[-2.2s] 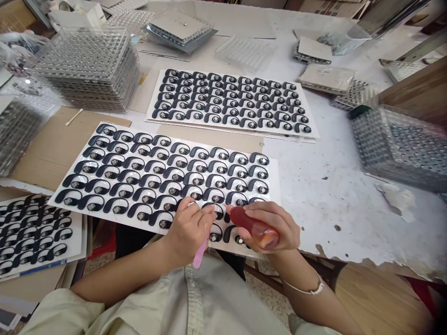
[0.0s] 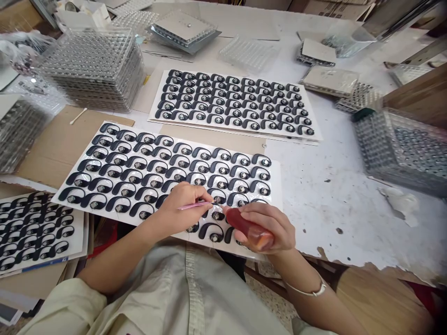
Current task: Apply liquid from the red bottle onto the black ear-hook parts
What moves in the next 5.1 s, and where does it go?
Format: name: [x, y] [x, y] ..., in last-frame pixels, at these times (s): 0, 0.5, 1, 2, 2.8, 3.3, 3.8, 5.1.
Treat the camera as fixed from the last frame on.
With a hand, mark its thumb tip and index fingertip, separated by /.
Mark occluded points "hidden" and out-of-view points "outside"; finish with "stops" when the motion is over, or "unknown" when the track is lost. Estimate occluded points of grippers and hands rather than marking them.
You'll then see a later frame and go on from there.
red squeeze bottle: [249, 230] [247, 230] [250, 225] [254, 214] [245, 216] [243, 217] [245, 219] [248, 222]
pink tweezers: [195, 206] [168, 252] [171, 248] [198, 249] stops
white sheet of black ear-hooks: [175, 185] [177, 184] [173, 184] [171, 170] stops
left hand: [207, 202]/[212, 203] [190, 223]/[192, 225] [191, 223]/[193, 222] [208, 218]/[213, 220] stops

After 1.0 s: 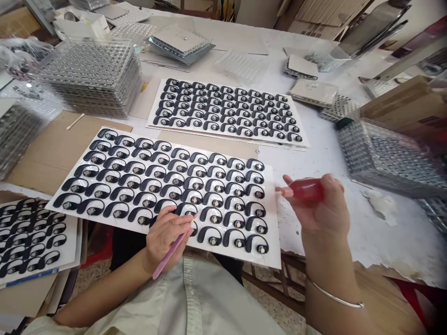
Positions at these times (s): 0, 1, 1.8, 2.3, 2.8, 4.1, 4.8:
red squeeze bottle: [247, 227] [251, 217] [242, 219] [240, 220] [243, 222] [246, 224] [247, 226]
pink tweezers: [170, 253] [197, 253] [200, 256] [200, 256] [200, 256] [199, 256] [196, 251]
white sheet of black ear-hooks: [171, 189] [169, 175] stops
left hand: [190, 227]/[192, 226] [206, 222]/[211, 224] [209, 223]/[212, 225] [209, 222]/[212, 224] [210, 222]/[211, 225] [210, 222]/[212, 225] [202, 221]/[212, 223]

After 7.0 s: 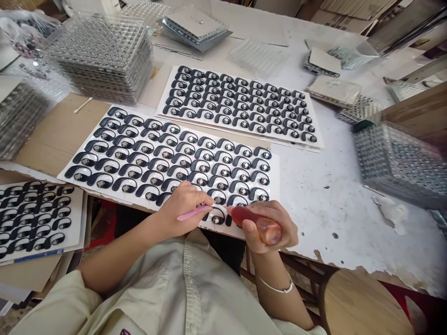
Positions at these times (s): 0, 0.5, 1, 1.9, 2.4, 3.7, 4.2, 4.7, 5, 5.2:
red squeeze bottle: [256, 224] [253, 224] [249, 227] [255, 227] hidden [311, 185] [335, 152] [329, 148] [323, 146] [318, 141]
pink tweezers: [194, 212] [194, 208] [194, 205] [193, 207] [169, 217] [112, 200] hidden hidden hidden hidden
white sheet of black ear-hooks: [239, 104] [239, 104] [239, 104] [239, 104] [239, 104] [239, 104] [239, 104] [249, 105] [248, 103] [250, 98]
left hand: [210, 206]/[213, 209] [211, 206]/[213, 208] [211, 204]/[214, 208] [211, 205]/[214, 207] [191, 203]/[192, 202] [135, 182]/[131, 178] [146, 101]/[149, 101] unknown

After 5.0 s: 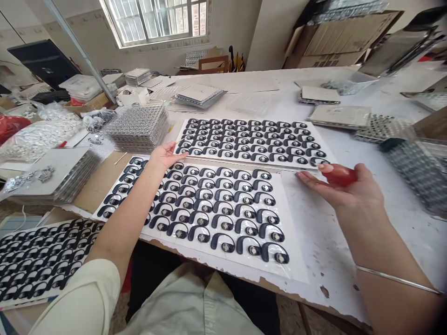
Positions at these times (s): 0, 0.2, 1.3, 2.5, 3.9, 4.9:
red squeeze bottle: [339, 175] [332, 170] [330, 202] [278, 246] [250, 265] [252, 266]
pink tweezers: hidden hidden hidden [211, 302] [214, 315] [213, 316]
white sheet of black ear-hooks: [198, 205] [198, 205] [176, 198] [183, 195] stops
right hand: [363, 172]/[347, 167] [354, 167]/[339, 163] [359, 179]/[328, 196] [283, 240]/[274, 228] [235, 261]/[243, 248] [234, 259]/[244, 247]

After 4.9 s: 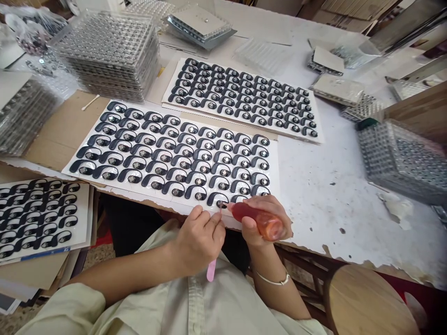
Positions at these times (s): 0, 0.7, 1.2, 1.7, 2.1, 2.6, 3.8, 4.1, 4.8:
red squeeze bottle: [258, 221] [262, 224] [265, 244] [258, 239] [259, 240] [260, 242] [261, 243] [262, 243] [265, 232]
pink tweezers: [213, 259] [213, 259] [212, 258] [213, 258] [212, 258] [211, 257] [202, 235] [199, 231] [195, 212]
left hand: [222, 224]/[223, 224] [220, 222]/[222, 224] [221, 222]/[223, 223] [223, 223]/[225, 223] [221, 222]/[224, 223] [218, 221]/[225, 224] [212, 215]/[222, 220] [214, 214]/[222, 219] [213, 209]/[217, 213]
right hand: [240, 215]/[251, 204] [247, 219]/[256, 206] [252, 244]/[265, 229] [242, 235]/[256, 223] [244, 234]/[256, 224] [247, 237]/[258, 224] [247, 238]/[256, 226] [248, 237]/[257, 226] [257, 226]/[260, 218]

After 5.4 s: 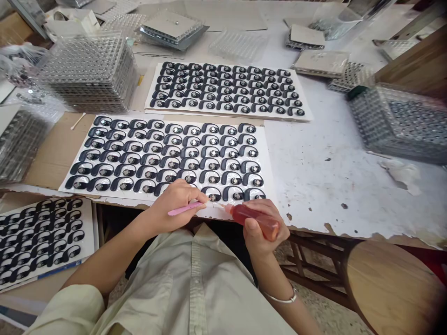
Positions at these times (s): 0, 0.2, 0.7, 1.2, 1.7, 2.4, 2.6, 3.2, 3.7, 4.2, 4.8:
red squeeze bottle: [254, 221] [253, 222] [248, 228] [247, 228] [362, 188] [295, 196] [285, 200] [275, 199] [274, 197] [277, 198] [280, 200]
pink tweezers: [187, 207] [187, 206] [186, 205] [185, 206] [210, 237] [228, 246] stops
left hand: [204, 203]/[208, 206] [204, 203]/[207, 206] [204, 203]/[207, 206] [203, 203]/[207, 207] [227, 217]/[234, 219] [237, 212]/[241, 215] stops
right hand: [246, 216]/[248, 208] [244, 217]/[247, 207] [233, 226]/[242, 212] [231, 230]/[239, 213] [389, 186]/[354, 171] [288, 195]/[280, 185] [266, 196]/[269, 188] [254, 194]/[261, 187] [254, 192]/[261, 187] [256, 192]/[264, 188] [259, 191]/[268, 189]

